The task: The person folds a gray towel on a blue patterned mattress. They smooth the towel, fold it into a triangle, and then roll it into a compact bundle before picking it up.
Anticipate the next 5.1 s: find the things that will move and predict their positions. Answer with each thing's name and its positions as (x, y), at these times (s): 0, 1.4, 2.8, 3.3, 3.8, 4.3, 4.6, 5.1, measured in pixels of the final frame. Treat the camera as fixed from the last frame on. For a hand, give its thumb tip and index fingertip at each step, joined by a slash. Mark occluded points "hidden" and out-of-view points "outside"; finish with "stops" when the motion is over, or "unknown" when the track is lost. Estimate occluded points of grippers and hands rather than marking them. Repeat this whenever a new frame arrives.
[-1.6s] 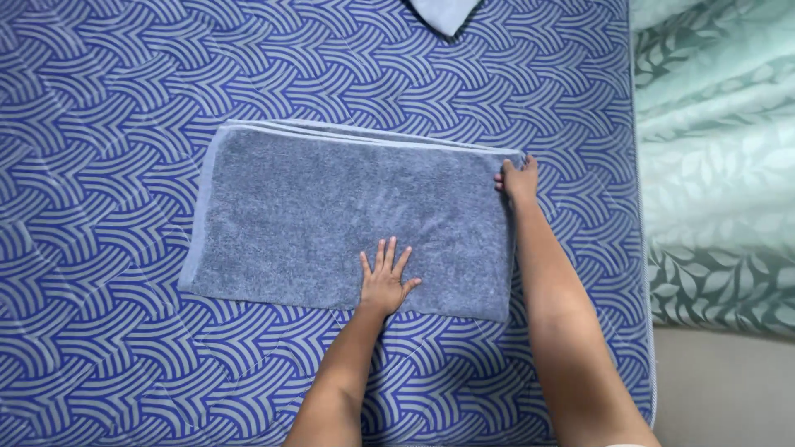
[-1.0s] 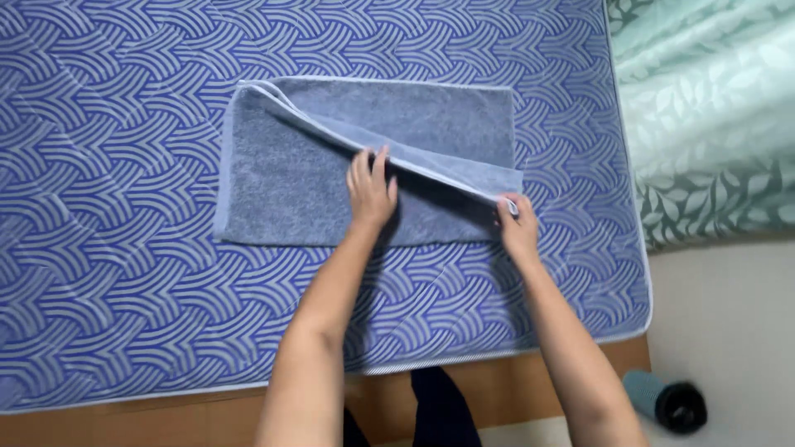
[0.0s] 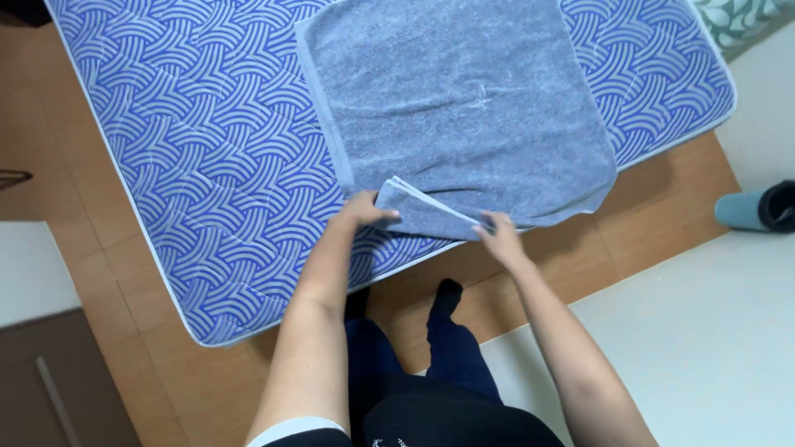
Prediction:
gray towel: (457, 112) (486, 104) (486, 104) (572, 139) (597, 134) (571, 131) (564, 131) (534, 121)
left hand: (396, 212)/(385, 196) (442, 217)/(441, 217) (581, 44)/(570, 14) (571, 61)/(558, 52) (540, 102)/(549, 90) (500, 158)/(503, 144) (481, 187)/(487, 173) (453, 211)/(452, 196)
right hand: (475, 229)/(483, 212) (462, 254)/(465, 249) (627, 80)/(639, 88) (600, 89)/(610, 89) (638, 124)/(621, 123) (560, 194)/(573, 170) (536, 222)/(547, 200) (503, 232)/(520, 224)

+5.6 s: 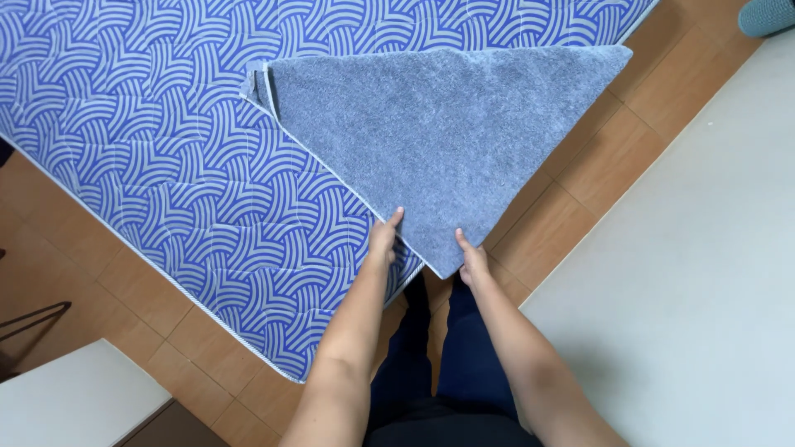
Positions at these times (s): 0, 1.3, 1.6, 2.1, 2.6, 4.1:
gray towel: (441, 134) outside outside outside outside (59, 26)
left hand: (399, 208)/(397, 207) (156, 300)/(161, 292) (103, 315)/(112, 306) (15, 324)/(21, 313) (44, 276)/(54, 261) (241, 80)/(249, 71)
right hand: (458, 230)/(463, 227) (247, 308)/(255, 291) (209, 319)/(221, 301) (158, 320)/(170, 298) (249, 275)/(263, 263) (252, 115)/(259, 108)

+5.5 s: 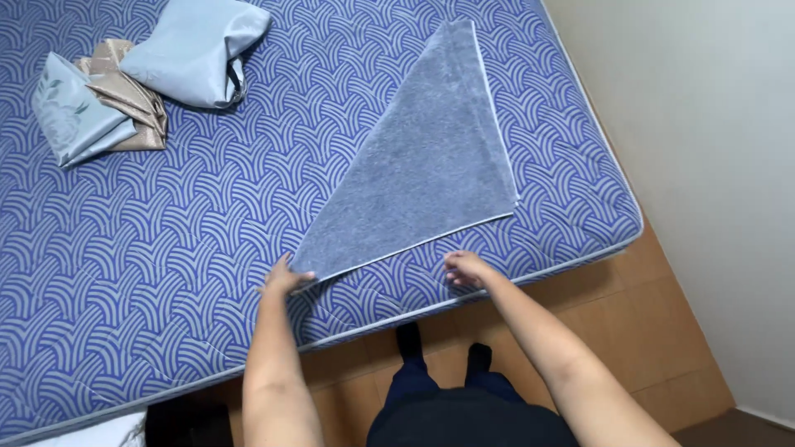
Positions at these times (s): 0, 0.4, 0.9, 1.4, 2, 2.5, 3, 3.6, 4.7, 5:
gray towel: (422, 168) (407, 281) (407, 281) (407, 281) (407, 281) (407, 281) (407, 281) (337, 250) (350, 278) (347, 281)
left hand: (314, 273)/(293, 255) (474, 284)/(476, 273) (473, 293)/(470, 283) (493, 272)/(486, 262) (548, 260)/(537, 250) (472, 263)/(459, 257) (407, 233)/(391, 227) (402, 228)/(397, 217) (458, 327)/(431, 320) (397, 358)/(387, 369)
right hand: (443, 259)/(441, 262) (495, 290)/(491, 288) (536, 298)/(528, 294) (559, 300)/(546, 295) (539, 250)/(531, 257) (487, 238)/(485, 244) (419, 213)/(417, 219) (377, 132)/(384, 145) (427, 236)/(434, 230) (418, 310)/(427, 291)

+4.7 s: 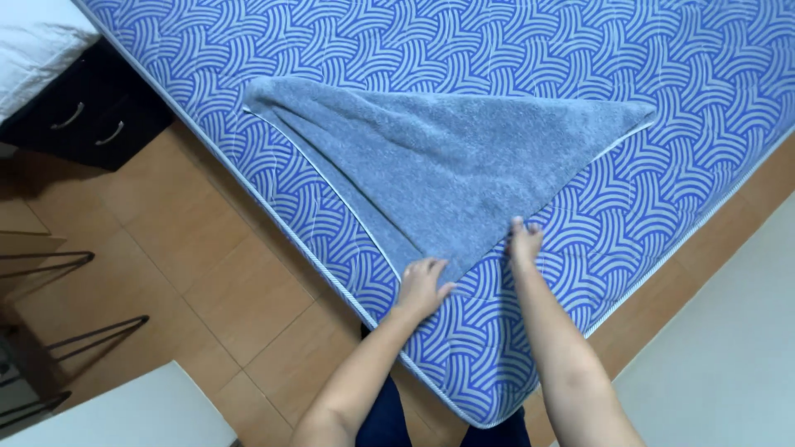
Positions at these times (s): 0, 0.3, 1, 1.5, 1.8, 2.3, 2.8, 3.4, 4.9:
gray towel: (441, 161) (436, 165) (464, 206) (493, 183) (493, 183) (474, 189) (482, 165) (530, 159) (488, 153)
left hand: (452, 286)/(444, 259) (392, 250)/(379, 248) (415, 274)/(411, 274) (428, 205)/(424, 202) (407, 161)/(404, 154) (398, 137)/(392, 127) (399, 75)/(397, 67) (486, 245)/(497, 226) (474, 249)/(484, 232)
right hand: (517, 217)/(526, 222) (443, 246)/(464, 246) (464, 303)/(484, 286) (484, 253)/(492, 244) (487, 190)/(489, 194) (518, 122)/(502, 153) (534, 108)/(526, 121) (546, 258)/(575, 263) (499, 262)/(512, 256)

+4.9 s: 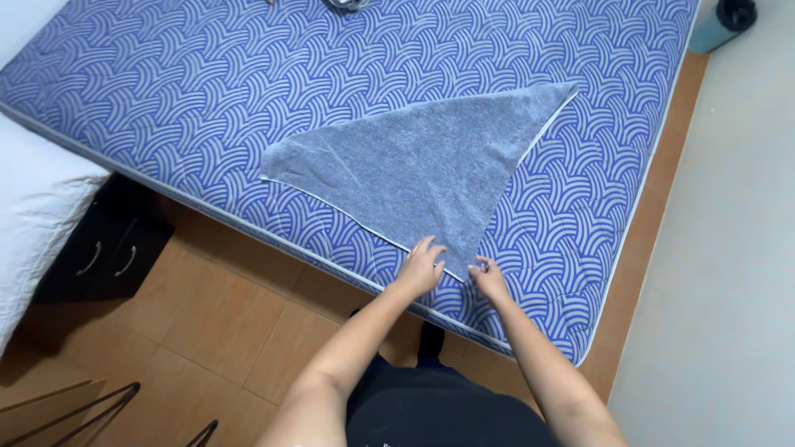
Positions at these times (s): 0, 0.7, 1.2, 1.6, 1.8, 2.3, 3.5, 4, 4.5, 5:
gray towel: (429, 168) (429, 168) (429, 168) (429, 168) (429, 168) (429, 168) (424, 196) (437, 192) (404, 23) (378, 170)
left hand: (442, 265)/(444, 248) (410, 288)/(412, 275) (455, 309)/(461, 296) (448, 283)/(450, 269) (428, 264)/(427, 250) (367, 186)/(367, 177) (366, 170)/(359, 166) (373, 153)/(369, 154) (344, 49)/(338, 27) (302, 213)/(304, 197)
right hand: (468, 267)/(476, 258) (448, 295)/(457, 285) (473, 319)/(480, 311) (468, 286)/(470, 278) (453, 255)/(451, 252) (406, 204)/(405, 205) (467, 126)/(469, 162) (503, 148)/(502, 161) (560, 47)/(559, 41) (425, 259)/(421, 266)

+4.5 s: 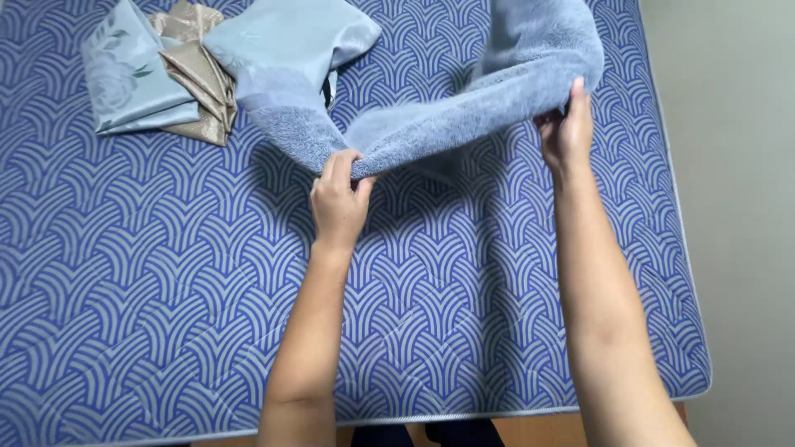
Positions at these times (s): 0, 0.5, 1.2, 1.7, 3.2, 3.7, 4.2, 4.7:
gray towel: (435, 124) (413, 250) (401, 274) (433, 248) (397, 291) (422, 244) (461, 218) (449, 235)
left hand: (372, 174)/(357, 155) (357, 334)/(349, 317) (503, 328)/(477, 300) (497, 293)/(492, 276) (254, 362)/(257, 346) (289, 311)/(293, 305) (335, 318)/(332, 309) (416, 356)/(420, 349)
right hand: (584, 80)/(569, 71) (481, 301)/(480, 309) (511, 230)/(504, 247) (579, 257)/(574, 254) (348, 371)/(347, 358) (355, 334)/(358, 302) (400, 322)/(397, 288) (461, 354)/(461, 324)

